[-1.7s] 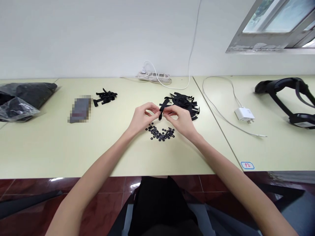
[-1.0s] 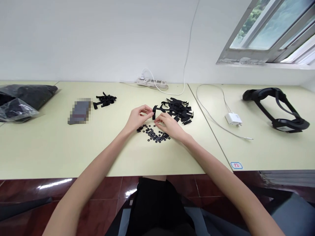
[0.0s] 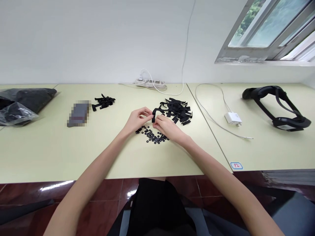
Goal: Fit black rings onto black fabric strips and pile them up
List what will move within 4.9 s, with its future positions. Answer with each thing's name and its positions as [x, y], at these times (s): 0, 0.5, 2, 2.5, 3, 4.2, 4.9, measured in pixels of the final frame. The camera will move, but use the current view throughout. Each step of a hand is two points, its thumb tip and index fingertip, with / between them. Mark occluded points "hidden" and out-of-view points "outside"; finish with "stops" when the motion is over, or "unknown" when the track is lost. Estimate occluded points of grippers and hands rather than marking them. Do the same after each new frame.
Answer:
black fabric strip: [154, 115] [156, 116] [157, 116] [154, 115] [159, 116] [153, 120] [128, 102]
small black ring: [154, 121] [156, 113] [156, 114] hidden hidden hidden hidden
left hand: [155, 116]/[152, 117] [158, 116]/[154, 117] [158, 114]/[158, 117] [158, 113]/[157, 117] [159, 115]/[159, 118] [156, 116]/[158, 116] [129, 102]/[127, 101]
right hand: [154, 124]/[155, 128] [156, 115]/[157, 115] [158, 116]/[156, 117] [156, 117]/[157, 116] [156, 117]/[160, 115] [156, 116]/[158, 115] [166, 115]/[163, 116]

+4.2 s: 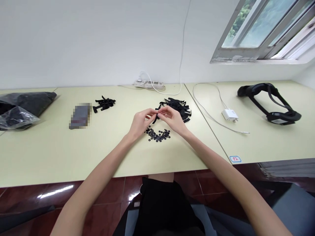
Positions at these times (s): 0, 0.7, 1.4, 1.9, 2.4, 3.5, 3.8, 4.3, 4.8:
black fabric strip: [156, 117] [130, 102] [110, 94] stops
black fabric strip: hidden hidden hidden [161, 110] [155, 115] [151, 109] [154, 111] [158, 113] [156, 115]
left hand: [158, 114]/[159, 115] [131, 102]/[128, 102] [109, 97]/[108, 96] [154, 109]/[156, 108] [157, 111]/[155, 114] [152, 107]/[148, 108] [150, 109]/[152, 108] [158, 115]/[155, 110] [160, 115]/[159, 112]
right hand: [158, 114]/[159, 113] [166, 114]/[163, 115] [165, 115]/[161, 118] [163, 112]/[164, 111] [164, 112]/[161, 113] [156, 122]/[157, 125] [158, 118]/[158, 119] [160, 115]/[160, 114] [161, 114]/[162, 113]

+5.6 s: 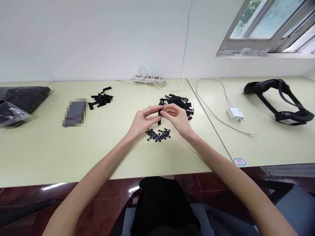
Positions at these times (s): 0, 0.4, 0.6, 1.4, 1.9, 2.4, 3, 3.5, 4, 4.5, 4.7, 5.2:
black fabric strip: [160, 115] [162, 110] [162, 112] [152, 106] [153, 106] [157, 110] [159, 116] [161, 112] [161, 112] [162, 116] [160, 115] [151, 114]
left hand: [164, 118]/[165, 109] [163, 114]/[162, 110] [162, 113]/[160, 114] [153, 110]/[150, 111] [154, 111]/[151, 112] [155, 115]/[156, 116] [157, 116]/[158, 117] [161, 115]/[161, 116] [162, 114]/[159, 116] [161, 115]/[160, 117] [161, 115]/[159, 118] [153, 109]/[151, 112]
right hand: [160, 113]/[163, 111] [161, 111]/[164, 111] [160, 113]/[163, 113] [159, 129]/[158, 132] [152, 129]/[150, 132] [159, 117]/[161, 119] [159, 115]/[161, 118] [161, 114]/[163, 114] [160, 114]/[162, 112] [159, 116]/[164, 114] [159, 115]/[163, 114] [177, 101]/[175, 101]

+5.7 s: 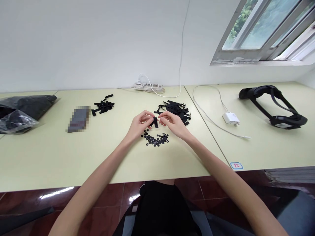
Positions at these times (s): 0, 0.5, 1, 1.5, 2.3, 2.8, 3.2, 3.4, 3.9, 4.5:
black fabric strip: hidden hidden hidden hidden hidden [167, 111] [160, 120] [157, 114] [148, 117] [151, 116]
right hand: [160, 118]/[158, 119] [158, 117]/[160, 119] [159, 118]/[161, 119] [162, 116]/[163, 116] [173, 115]/[168, 114] [169, 112]/[167, 111] [161, 117]/[163, 115] [164, 121]/[162, 122] [154, 139]/[152, 141] [155, 122]/[157, 125]

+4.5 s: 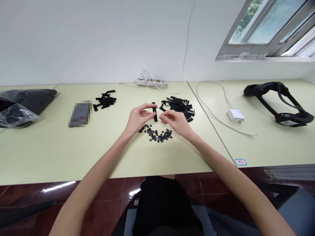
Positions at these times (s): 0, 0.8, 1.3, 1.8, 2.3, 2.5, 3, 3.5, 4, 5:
black fabric strip: [155, 112] [161, 116] [163, 118] [164, 107] [165, 116] [164, 115] [163, 118] [151, 105] [154, 106] [158, 117]
left hand: [158, 114]/[157, 108] [164, 120]/[166, 109] [165, 121]/[168, 110] [163, 116]/[163, 110] [163, 111]/[161, 118] [164, 114]/[163, 119] [164, 117]/[162, 122] [154, 107]/[151, 111] [158, 109]/[154, 112] [162, 115]/[162, 116]
right hand: [159, 118]/[160, 121] [162, 115]/[164, 116] [161, 116]/[162, 114] [166, 111]/[166, 111] [168, 113]/[164, 117] [167, 114]/[162, 119] [166, 117]/[161, 121] [159, 131]/[156, 134] [157, 128]/[158, 132] [161, 115]/[163, 115]

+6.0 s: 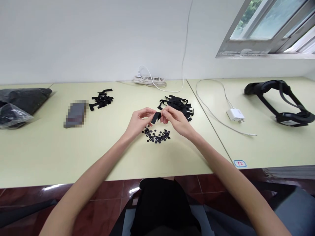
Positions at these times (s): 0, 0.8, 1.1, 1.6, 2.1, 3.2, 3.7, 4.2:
black fabric strip: [156, 117] [159, 116] [158, 117] [157, 114] [121, 101] hidden hidden hidden
left hand: [159, 115]/[159, 117] [159, 113]/[161, 112] [160, 114]/[159, 117] [158, 114]/[154, 113] [124, 102]/[124, 100] [159, 118]/[157, 114] [157, 112]/[156, 113] [157, 113]/[155, 114]
right hand: [162, 112]/[162, 118] [163, 113]/[162, 116] [163, 114]/[161, 118] [160, 113]/[160, 115] [167, 111]/[166, 113] [160, 114]/[161, 112] [158, 117]/[160, 122] [158, 119]/[159, 121]

